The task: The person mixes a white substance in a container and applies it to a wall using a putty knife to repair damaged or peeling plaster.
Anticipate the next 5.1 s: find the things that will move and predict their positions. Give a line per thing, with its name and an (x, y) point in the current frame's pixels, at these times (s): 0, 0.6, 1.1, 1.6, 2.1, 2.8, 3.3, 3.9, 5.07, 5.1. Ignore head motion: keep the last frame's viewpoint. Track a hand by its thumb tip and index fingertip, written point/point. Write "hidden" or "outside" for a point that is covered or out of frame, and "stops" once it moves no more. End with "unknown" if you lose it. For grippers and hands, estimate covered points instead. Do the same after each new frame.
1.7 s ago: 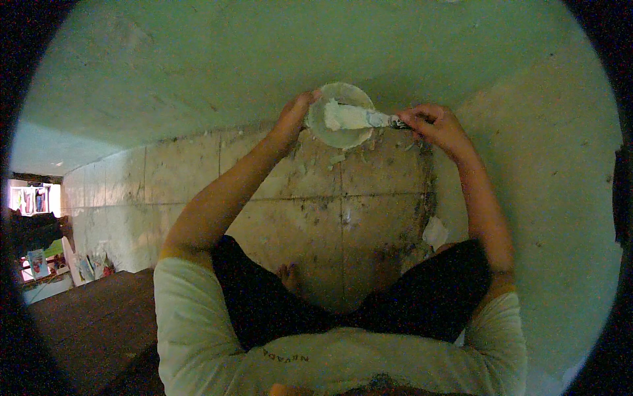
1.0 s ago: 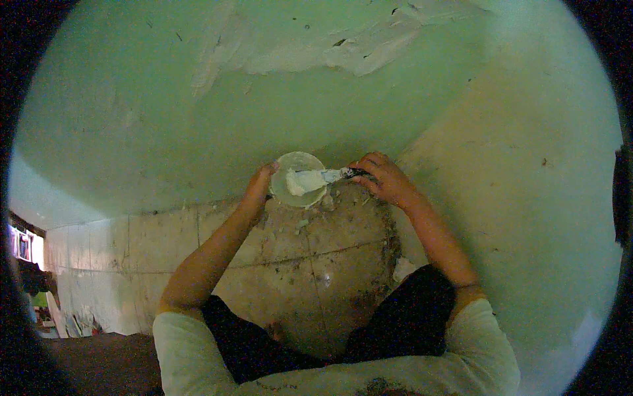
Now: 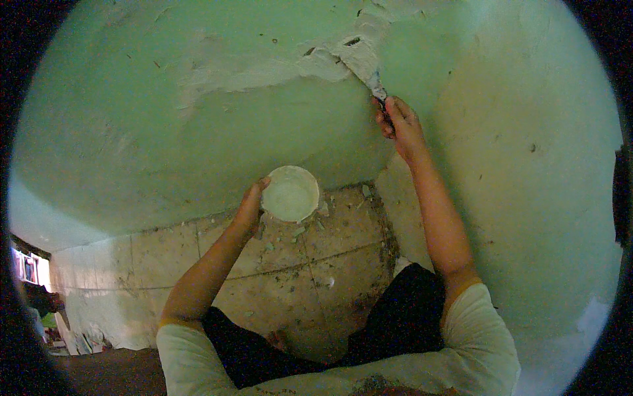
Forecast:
round plastic container of white putty: (291, 194) (289, 198) (292, 197) (290, 203) (293, 203) (291, 203) (292, 209) stops
putty knife with black handle: (375, 86) (376, 96) (388, 99) (348, 110) (349, 89) (346, 122) (338, 104) (343, 114) (394, 92) (397, 96)
left hand: (263, 181)/(274, 181) (264, 184)/(269, 188) (268, 183)/(272, 187) (264, 189)/(273, 191) (269, 188)/(278, 190) (267, 190)/(275, 192) (267, 195)/(277, 197) (266, 197)/(272, 200) stops
right hand: (388, 100)/(376, 104) (390, 111)/(382, 118) (400, 114)/(389, 118) (359, 122)/(347, 133) (361, 99)/(352, 115) (357, 133)/(350, 148) (348, 116)/(339, 135) (352, 125)/(343, 140) (400, 115)/(406, 109) (403, 120)/(408, 114)

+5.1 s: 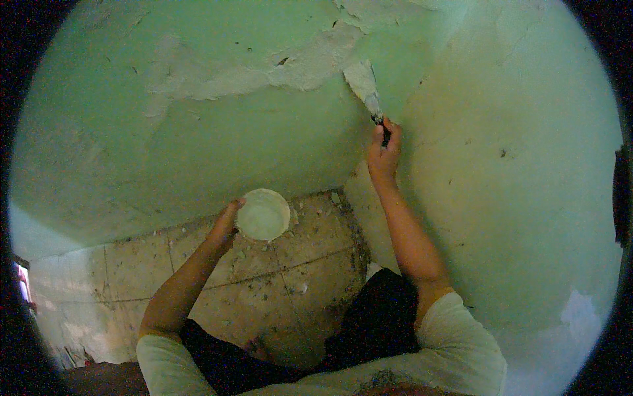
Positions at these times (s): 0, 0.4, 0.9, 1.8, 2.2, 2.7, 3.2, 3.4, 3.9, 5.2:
putty knife with black handle: (372, 103) (350, 78) (344, 89) (313, 123) (307, 120) (293, 124) (264, 119) (288, 113) (285, 107) (297, 103)
right hand: (377, 126)/(382, 120) (349, 113)/(361, 102) (330, 121)/(334, 119) (308, 150)/(314, 147) (305, 147)/(312, 144) (292, 155)/(298, 152) (250, 146)/(255, 155) (267, 140)/(269, 146) (267, 135)/(266, 144) (293, 132)/(303, 134)

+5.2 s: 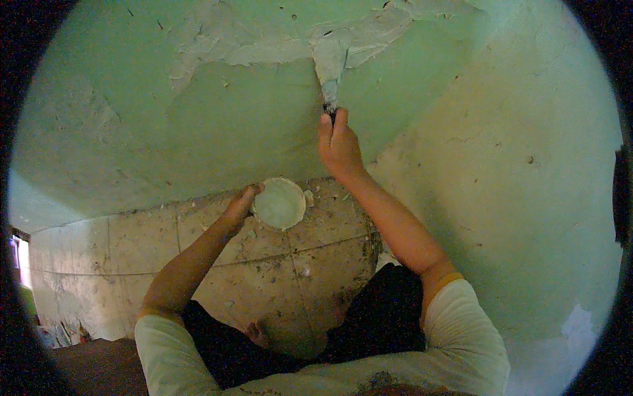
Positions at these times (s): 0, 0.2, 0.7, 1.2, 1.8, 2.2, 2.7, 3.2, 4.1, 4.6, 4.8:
putty knife with black handle: (329, 88) (343, 115) (401, 94) (370, 84) (414, 72) (406, 21) (435, 30) (406, 56) (371, 38) (371, 19) (393, 4)
left hand: (257, 186)/(264, 191) (258, 183)/(265, 188) (267, 184)/(273, 188) (263, 186)/(266, 191) (257, 186)/(264, 189) (260, 187)/(267, 191) (260, 184)/(267, 189) (264, 179)/(271, 184) (270, 183)/(276, 186) (270, 189)/(277, 191) (268, 191)/(276, 192)
right hand: (322, 118)/(332, 120) (336, 142)/(343, 142) (412, 118)/(419, 106) (394, 108)/(397, 95) (426, 103)/(431, 91) (447, 41)/(446, 27) (462, 54)/(466, 45) (416, 91)/(421, 85) (406, 33)/(405, 23) (411, 15)/(416, 8) (433, 3)/outside

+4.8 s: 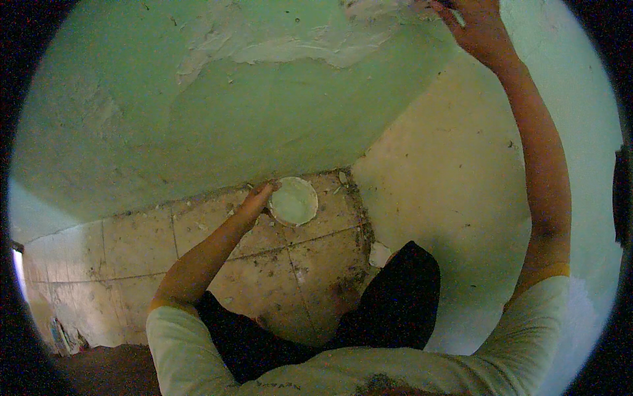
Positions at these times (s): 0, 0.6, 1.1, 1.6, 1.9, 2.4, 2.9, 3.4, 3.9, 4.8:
putty knife with black handle: (405, 6) (374, 45) (368, 62) (427, 62) (372, 91) (355, 94) (357, 84) (284, 93) (265, 107) (288, 111)
left hand: (273, 185)/(280, 187) (272, 185)/(280, 188) (277, 185)/(280, 189) (277, 185)/(279, 191) (271, 185)/(275, 191) (269, 183)/(273, 189) (267, 185)/(270, 188) (279, 184)/(270, 173) (275, 181)/(275, 181) (283, 193)/(282, 190)
right hand: (442, 6)/(446, 2) (403, 51)/(407, 43) (401, 69)/(407, 62) (436, 83)/(442, 82) (375, 110)/(376, 113) (347, 110)/(345, 118) (353, 99)/(336, 107) (283, 111)/(260, 121) (259, 126)/(242, 134) (278, 125)/(262, 130)

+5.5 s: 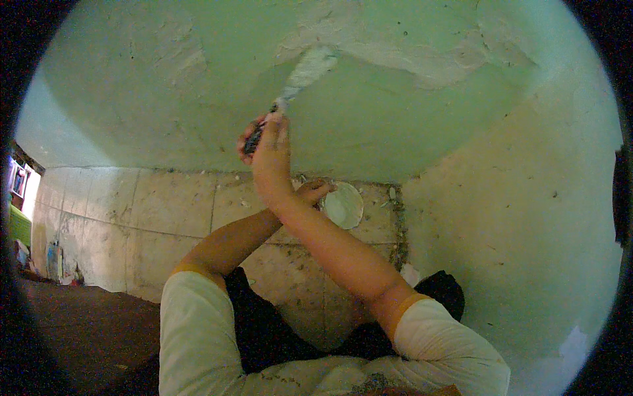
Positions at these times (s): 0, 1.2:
round plastic container of white putty: (340, 205) (359, 212)
putty knife with black handle: (285, 97) (303, 103)
left hand: (329, 195)/(328, 192) (346, 191)/(345, 187)
right hand: (271, 113)/(260, 122) (296, 130)/(297, 138)

